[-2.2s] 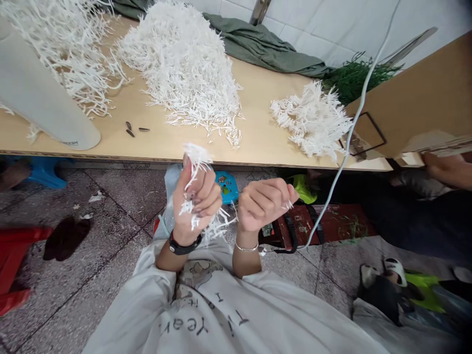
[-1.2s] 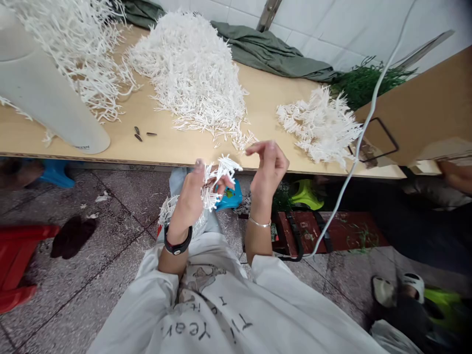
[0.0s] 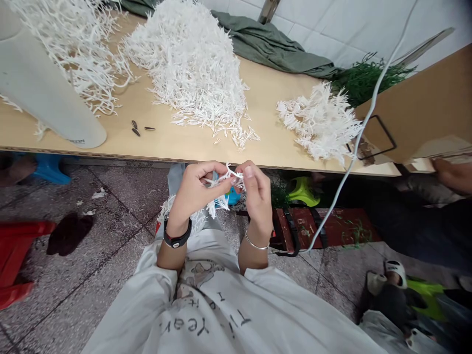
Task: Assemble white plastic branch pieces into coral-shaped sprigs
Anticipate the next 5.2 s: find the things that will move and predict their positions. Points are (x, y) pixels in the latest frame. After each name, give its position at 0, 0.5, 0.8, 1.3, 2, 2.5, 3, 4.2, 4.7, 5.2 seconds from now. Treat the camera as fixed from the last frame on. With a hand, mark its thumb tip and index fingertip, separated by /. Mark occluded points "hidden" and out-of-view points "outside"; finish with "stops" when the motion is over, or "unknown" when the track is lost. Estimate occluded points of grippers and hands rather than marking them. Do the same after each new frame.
white plastic branch cluster: (223, 189) (237, 203) (232, 208) (216, 184) (214, 190) (211, 197) (193, 182) (214, 173) (219, 189) (229, 206)
left hand: (235, 181)/(228, 181) (252, 197)/(233, 205) (246, 194)/(233, 205) (224, 165)/(218, 181) (227, 174)/(217, 185) (233, 172)/(218, 186) (188, 146)/(190, 166) (213, 163)/(225, 143) (222, 172)/(222, 175) (217, 161)/(219, 168)
right hand: (244, 169)/(239, 184) (252, 187)/(261, 206) (268, 189)/(272, 202) (265, 167)/(257, 173) (228, 178)/(231, 189) (246, 177)/(248, 197) (297, 139)/(278, 158) (216, 156)/(217, 166) (233, 166)/(241, 185) (262, 151)/(249, 175)

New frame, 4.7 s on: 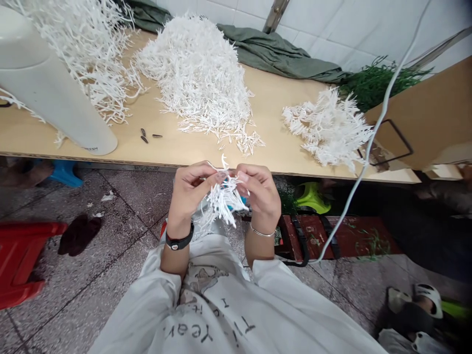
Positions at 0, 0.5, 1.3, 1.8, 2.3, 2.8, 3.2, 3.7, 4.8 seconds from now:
white plastic branch cluster: (222, 196) (232, 212) (221, 198) (198, 199) (221, 214) (209, 206) (200, 199) (203, 194) (217, 215)
small white plastic piece: hidden hidden hidden hidden (266, 194) (312, 196) (244, 165) hidden hidden
left hand: (225, 179)/(226, 182) (220, 169)/(222, 175) (224, 179)/(225, 177) (216, 174)/(211, 183) (240, 183)/(234, 194) unknown
right hand: (237, 173)/(244, 191) (266, 158)/(253, 182) (224, 187)/(229, 191) (226, 190)/(229, 212) (280, 184)/(272, 213) (323, 188)/(286, 208) (245, 163)/(240, 174) (246, 130)/(251, 128) (298, 136)/(281, 141)

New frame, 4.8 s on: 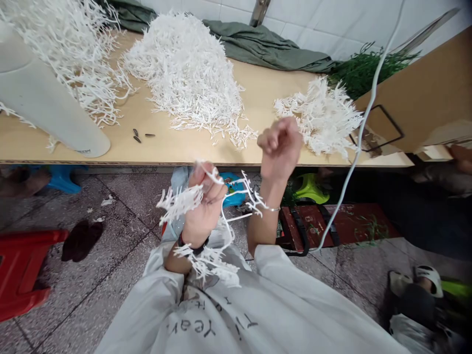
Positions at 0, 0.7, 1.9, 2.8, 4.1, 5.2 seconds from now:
white plastic branch cluster: (210, 206) (214, 167) (223, 172) (226, 200) (209, 178) (215, 187)
left hand: (199, 163)/(208, 174) (212, 158)/(204, 131) (223, 168)/(217, 159) (222, 170)/(223, 161) (218, 180)/(214, 162) (207, 174)/(202, 186)
right hand: (286, 126)/(271, 132) (218, 178)/(222, 160) (239, 160)/(233, 185) (239, 184)/(235, 197) (216, 183)/(220, 200) (268, 177)/(246, 205)

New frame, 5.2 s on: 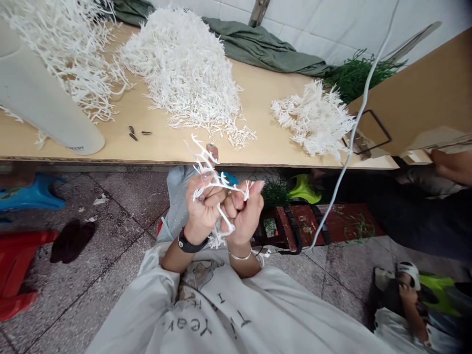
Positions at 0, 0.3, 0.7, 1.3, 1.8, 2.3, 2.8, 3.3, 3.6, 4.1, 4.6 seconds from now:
white plastic branch cluster: (214, 187) (209, 181) (203, 173) (211, 168) (222, 174) (215, 170) (225, 179) (225, 173) (226, 175) (220, 189) (208, 191)
small white plastic twig: (246, 191) (268, 171) (275, 115) hidden hidden hidden hidden hidden hidden hidden hidden
right hand: (268, 177)/(245, 205) (276, 159)/(260, 184) (269, 113)/(262, 117) (216, 173)/(218, 160) (218, 176)/(220, 177) (231, 170)/(231, 175) (244, 169)/(239, 162) (249, 174)/(242, 169) (246, 177)/(243, 171) (233, 190)/(234, 193) (217, 195)/(215, 206)

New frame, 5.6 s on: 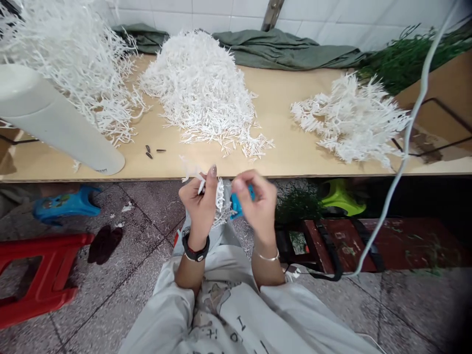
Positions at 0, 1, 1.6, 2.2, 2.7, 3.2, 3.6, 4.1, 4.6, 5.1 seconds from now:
white plastic branch cluster: (215, 197) (219, 213) (216, 199) (217, 200) (221, 211) (221, 198) (222, 212) (219, 215) (221, 198) (218, 205)
small white plastic twig: hidden (231, 195) (255, 139) hidden hidden hidden hidden hidden hidden hidden
left hand: (214, 170)/(204, 198) (207, 168)/(207, 190) (194, 167)/(196, 197) (218, 170)/(205, 197) (231, 176)/(213, 199) (229, 176)/(212, 198) (231, 175)/(216, 203) (206, 166)/(198, 193) (214, 171)/(209, 201) (222, 173)/(205, 198)
right hand: (235, 179)/(237, 183) (239, 192)/(240, 218) (259, 144)/(259, 142) (225, 203)/(227, 205) (243, 209)/(244, 213) (224, 206)/(230, 206) (231, 206)/(234, 216) (287, 166)/(280, 186) (238, 172)/(233, 172) (224, 207)/(231, 217)

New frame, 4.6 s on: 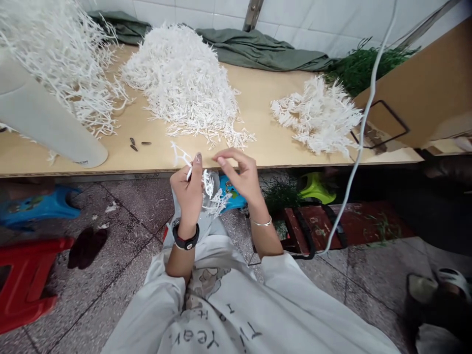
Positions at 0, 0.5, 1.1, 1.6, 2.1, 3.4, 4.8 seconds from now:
white plastic branch cluster: (206, 185) (205, 191) (205, 192) (209, 196) (211, 208) (203, 199) (207, 211)
left hand: (200, 159)/(196, 188) (207, 161)/(192, 186) (209, 164)/(194, 188) (219, 171)/(204, 193) (218, 171)/(200, 196) (193, 159)/(191, 191) (205, 167)/(198, 194)
right hand: (222, 161)/(218, 162) (210, 192)/(217, 202) (211, 199)/(211, 198) (213, 199)/(214, 201) (219, 208)/(215, 210) (237, 149)/(233, 144) (213, 208)/(216, 217)

